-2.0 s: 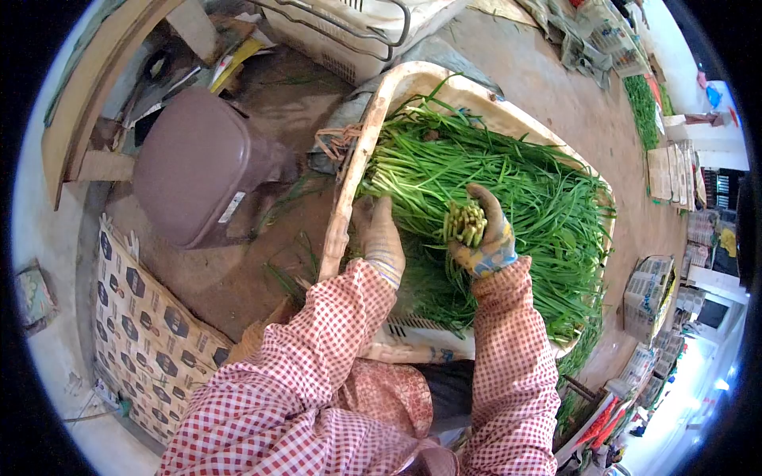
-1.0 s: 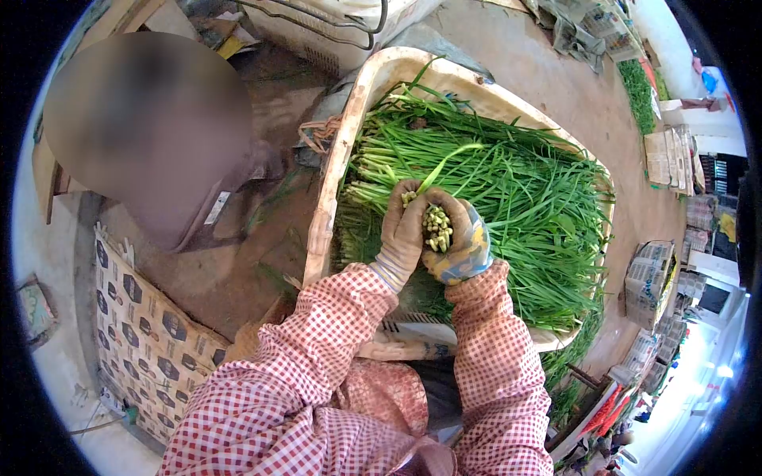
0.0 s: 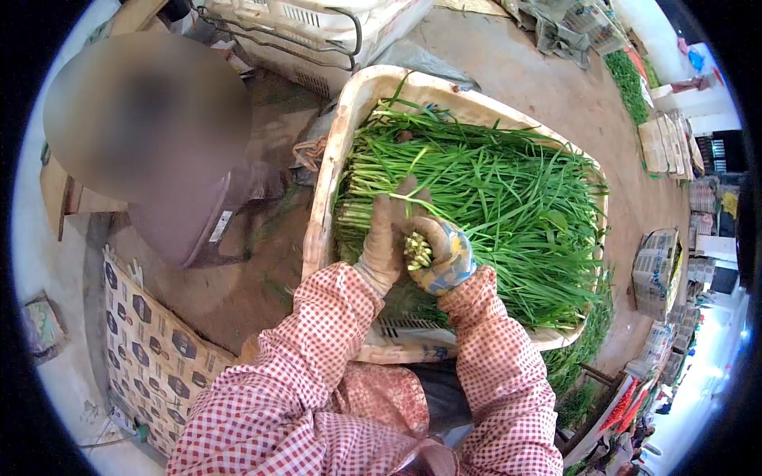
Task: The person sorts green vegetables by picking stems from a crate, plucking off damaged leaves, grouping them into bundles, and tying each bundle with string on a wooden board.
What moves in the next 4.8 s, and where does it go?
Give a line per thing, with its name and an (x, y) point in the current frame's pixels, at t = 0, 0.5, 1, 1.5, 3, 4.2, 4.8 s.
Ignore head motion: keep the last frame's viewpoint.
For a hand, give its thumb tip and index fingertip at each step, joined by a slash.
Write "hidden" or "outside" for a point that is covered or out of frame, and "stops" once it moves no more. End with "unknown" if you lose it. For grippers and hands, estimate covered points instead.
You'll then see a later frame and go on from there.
bunch of green chives: (418, 251) (457, 236) (435, 254) (437, 237) (567, 471) outside (563, 460)
left hand: (375, 192)/(415, 182) (387, 219)/(356, 200) (426, 200)/(439, 187) (399, 189)/(415, 166) outside outside outside
right hand: (406, 258)/(407, 229) (439, 250)/(450, 205) (427, 256)/(436, 225) (426, 244)/(434, 214) outside outside/(556, 458) (540, 454)/(558, 439)

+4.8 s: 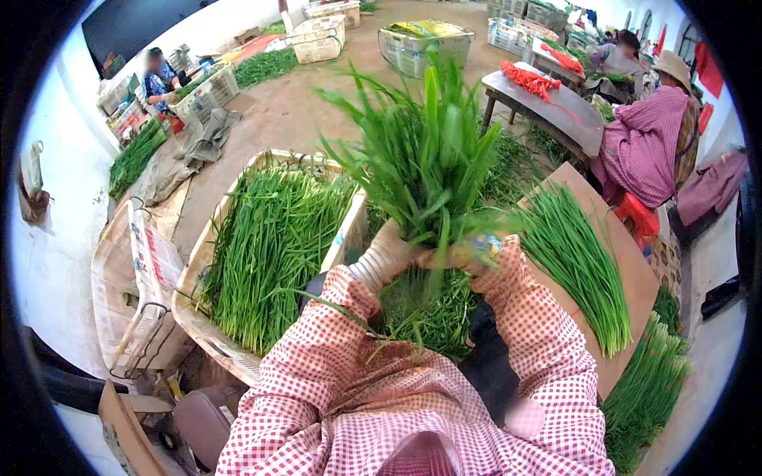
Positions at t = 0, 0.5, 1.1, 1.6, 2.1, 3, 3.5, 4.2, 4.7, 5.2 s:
bunch of green chives: (426, 190) (491, 174) (398, 286) (379, 314) (377, 336) (384, 333) (386, 333) (399, 335) (401, 336) (409, 342)
left hand: (447, 240)/(455, 218) (280, 239)/(290, 225) (387, 297)/(407, 288) (347, 397)/(367, 350) (361, 407)/(374, 371) (382, 393)/(375, 361) (379, 371)/(382, 349) (387, 392)/(372, 352) (380, 389)/(375, 354) (374, 389)/(377, 360)
right hand: (427, 221)/(419, 198) (498, 172)/(477, 158) (380, 362)/(358, 338) (474, 282)/(426, 267) (496, 208)/(488, 215) (445, 277)/(446, 269) (413, 313)/(420, 287) (423, 238)/(429, 236) (426, 279)/(428, 279) (404, 262)/(401, 274)

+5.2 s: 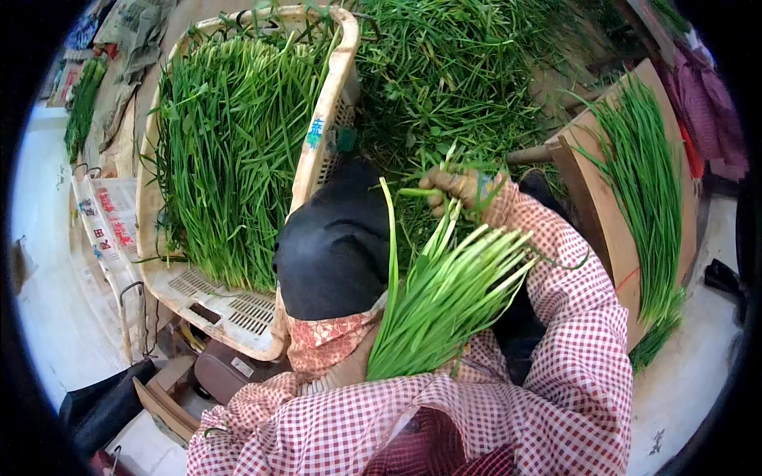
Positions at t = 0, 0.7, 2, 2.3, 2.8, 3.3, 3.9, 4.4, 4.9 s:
bunch of green chives: (438, 297) (407, 303) (397, 321) (393, 311) (365, 300) (366, 314) (367, 308) (361, 315) (299, 312)
handful of loose chive leaves: (458, 184) (603, 294) (588, 265) (555, 259) (586, 253) (469, 286) (450, 217) (550, 202) (651, 241)
left hand: (396, 381)/(395, 321) (360, 399)/(378, 348) (351, 395)/(357, 334) (347, 387)/(352, 323) (328, 382)/(333, 317) (331, 384)/(338, 319) (324, 380)/(332, 317) (318, 380)/(329, 319) (277, 398)/(304, 360)
right hand: (430, 170)/(423, 187) (620, 270)/(602, 223) (574, 244)/(559, 227) (542, 248)/(517, 233) (571, 224)/(563, 211) (437, 304)/(483, 225) (460, 204)/(461, 173) (570, 208)/(567, 171) (692, 229)/(679, 214)

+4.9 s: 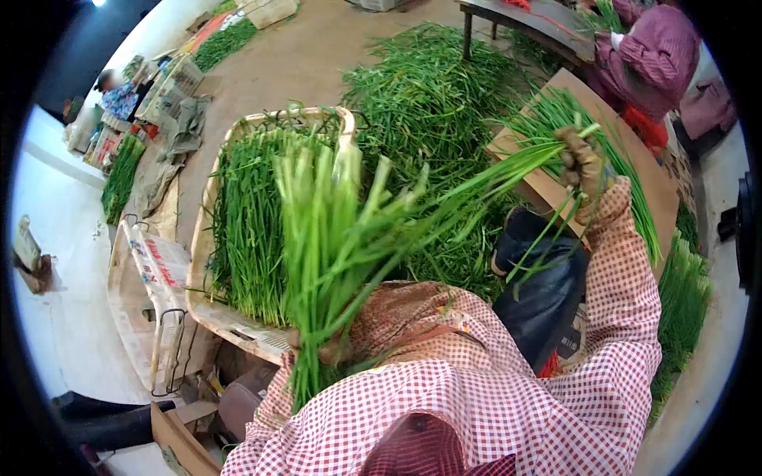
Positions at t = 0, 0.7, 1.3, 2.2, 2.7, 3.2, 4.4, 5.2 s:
bunch of green chives: (324, 262) (286, 213) (339, 245) (324, 254) (330, 253) (325, 248) (452, 285) (421, 286)
handful of loose chive leaves: (548, 161) (400, 241) (474, 192) hidden hidden hidden hidden hidden
left hand: (299, 344)/(325, 304) (261, 300)/(292, 258) (328, 328)/(345, 297) (304, 336)/(322, 300) (313, 337)/(331, 299) (320, 336)/(340, 292) (381, 360)/(396, 301) (407, 337)/(392, 297)
right hand: (568, 131)/(559, 132) (375, 239)/(349, 234) (462, 201)/(467, 177) (474, 119)/(471, 118) (400, 204)/(406, 193) (425, 269)/(417, 226) (484, 194)/(461, 182) (470, 193)/(464, 188)

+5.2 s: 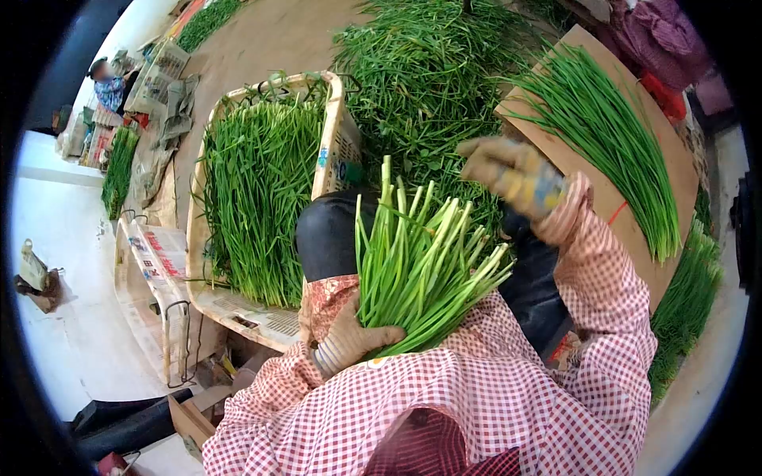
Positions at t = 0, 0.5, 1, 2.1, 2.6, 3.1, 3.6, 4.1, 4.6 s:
bunch of green chives: (419, 276) (414, 282) (400, 279) (393, 271) (397, 267) (405, 265) (403, 272) (392, 272) (394, 272)
left hand: (404, 335)/(389, 287) (401, 333)/(393, 284) (386, 323)/(370, 288) (369, 306)/(363, 282) (379, 301)/(371, 278) (381, 298)/(371, 278) (371, 301)/(363, 284) (361, 308)/(347, 285) (363, 306)/(350, 285)
right hand: (474, 174)/(467, 165) (452, 198)/(449, 197) (464, 230)/(457, 211) (424, 233)/(417, 218) (434, 223)/(428, 214) (423, 230)/(417, 209) (439, 176)/(440, 174) (461, 270)/(455, 254) (489, 210)/(494, 207)

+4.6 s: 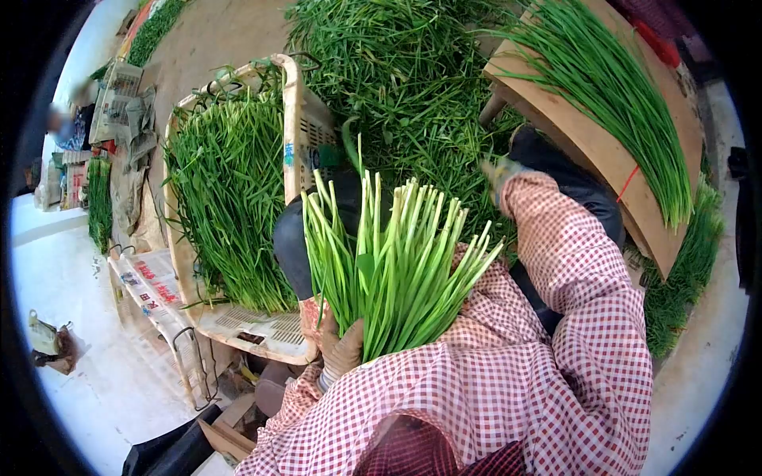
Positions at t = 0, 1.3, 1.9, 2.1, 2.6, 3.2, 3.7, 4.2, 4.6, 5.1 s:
bunch of green chives: (391, 274) (467, 305) (480, 266) (448, 260) (463, 262) (445, 297) (428, 267) (392, 278) (427, 264) (404, 307)
left hand: (364, 319)/(346, 295) (444, 336)/(437, 300) (491, 317)/(474, 215) (467, 293)/(409, 195) (467, 302)/(447, 220) (455, 330)/(475, 275) (423, 307)/(453, 251) (402, 307)/(400, 240) (448, 316)/(402, 232) (436, 225)/(438, 214)
right hand: (486, 181)/(491, 177) (475, 172)/(438, 192) (472, 174)/(431, 183) (521, 177)/(436, 184) (451, 242)/(448, 181) (499, 188)/(459, 186) (468, 136)/(473, 132) (482, 235)/(430, 177) (411, 254)/(441, 153) (451, 225)/(440, 170)

